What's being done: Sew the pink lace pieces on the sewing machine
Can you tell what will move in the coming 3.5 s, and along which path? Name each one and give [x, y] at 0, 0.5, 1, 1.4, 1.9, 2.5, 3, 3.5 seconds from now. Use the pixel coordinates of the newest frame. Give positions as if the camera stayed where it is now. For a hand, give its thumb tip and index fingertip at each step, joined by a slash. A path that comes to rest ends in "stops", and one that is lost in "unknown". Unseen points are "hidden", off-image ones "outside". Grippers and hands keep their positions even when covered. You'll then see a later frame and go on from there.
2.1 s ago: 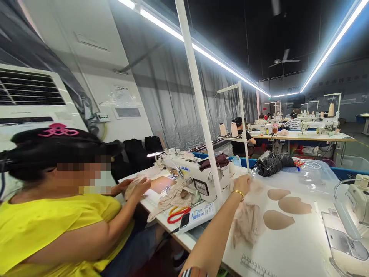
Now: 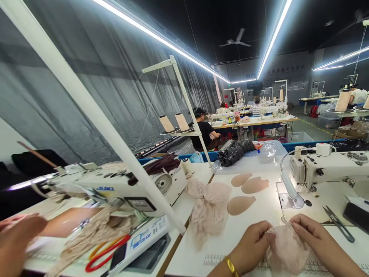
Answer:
pink lace piece: [287, 249] [276, 249] [276, 230] [287, 237] [290, 241] [260, 206] [265, 210] [265, 209]
beige teardrop fabric pad: [240, 205] [240, 205] [245, 204] [283, 220] [286, 229] [288, 220] [291, 218] [292, 218]
left hand: [274, 235]/[269, 244] [274, 226]/[264, 235] [239, 210]/[244, 203] [277, 223]/[274, 226] [280, 243]/[271, 240] [278, 222]/[279, 224] [286, 221]/[282, 223] [293, 224]/[286, 223]
right hand: [291, 222]/[289, 234] [291, 243]/[280, 238] [289, 209]/[291, 223] [291, 210]/[286, 220] [295, 220]/[294, 226] [293, 218]/[287, 222] [303, 217]/[297, 224] [304, 218]/[295, 222]

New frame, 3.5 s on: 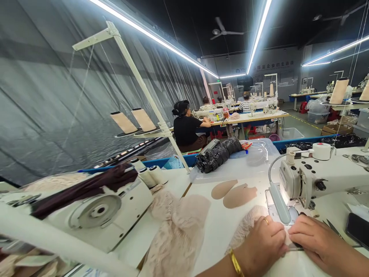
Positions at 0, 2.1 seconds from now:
pink lace piece: [255, 223] [262, 244]
left hand: [289, 248]/[280, 246] [266, 263]/[279, 257]
right hand: [301, 240]/[291, 246] [280, 266]/[276, 241]

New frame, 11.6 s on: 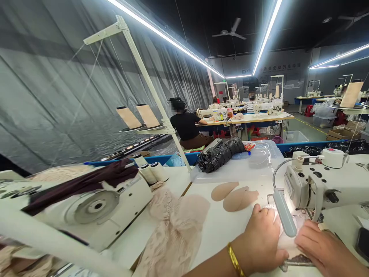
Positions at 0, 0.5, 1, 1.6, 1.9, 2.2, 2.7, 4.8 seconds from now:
pink lace piece: [290, 239] [302, 241] [296, 243] [291, 231] [291, 230] [291, 229] [291, 229] [265, 205]
beige teardrop fabric pad: hidden [285, 251] [287, 250] [282, 237] [282, 236] [282, 235] [282, 237] [272, 204]
left hand: [290, 261]/[284, 232] [275, 263]/[277, 251] unknown
right hand: [304, 246]/[300, 252] [313, 236]/[305, 236] [306, 237]/[294, 230] [306, 234]/[293, 221] [308, 232]/[297, 222] [311, 228]/[301, 218] [310, 231]/[303, 219] unknown

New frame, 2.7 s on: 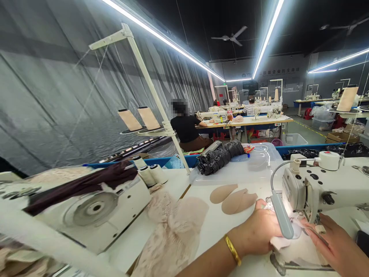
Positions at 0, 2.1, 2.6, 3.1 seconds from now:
pink lace piece: [289, 232] [265, 201] stops
pink lace piece: [190, 219] [190, 219] [193, 221] [252, 273]
beige teardrop fabric pad: [280, 240] [271, 201] stops
left hand: [278, 237]/[276, 241] [258, 274]/[255, 258] [210, 240]/[207, 234] outside

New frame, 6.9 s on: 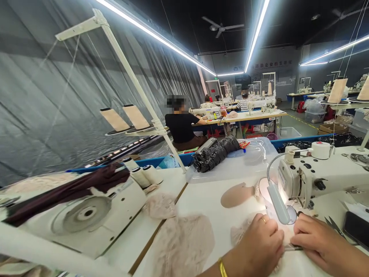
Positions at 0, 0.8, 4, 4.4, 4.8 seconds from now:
pink lace piece: [251, 232] [251, 226] hidden [232, 230] [240, 231]
right hand: [305, 243]/[296, 252] [300, 235]/[288, 237] unknown

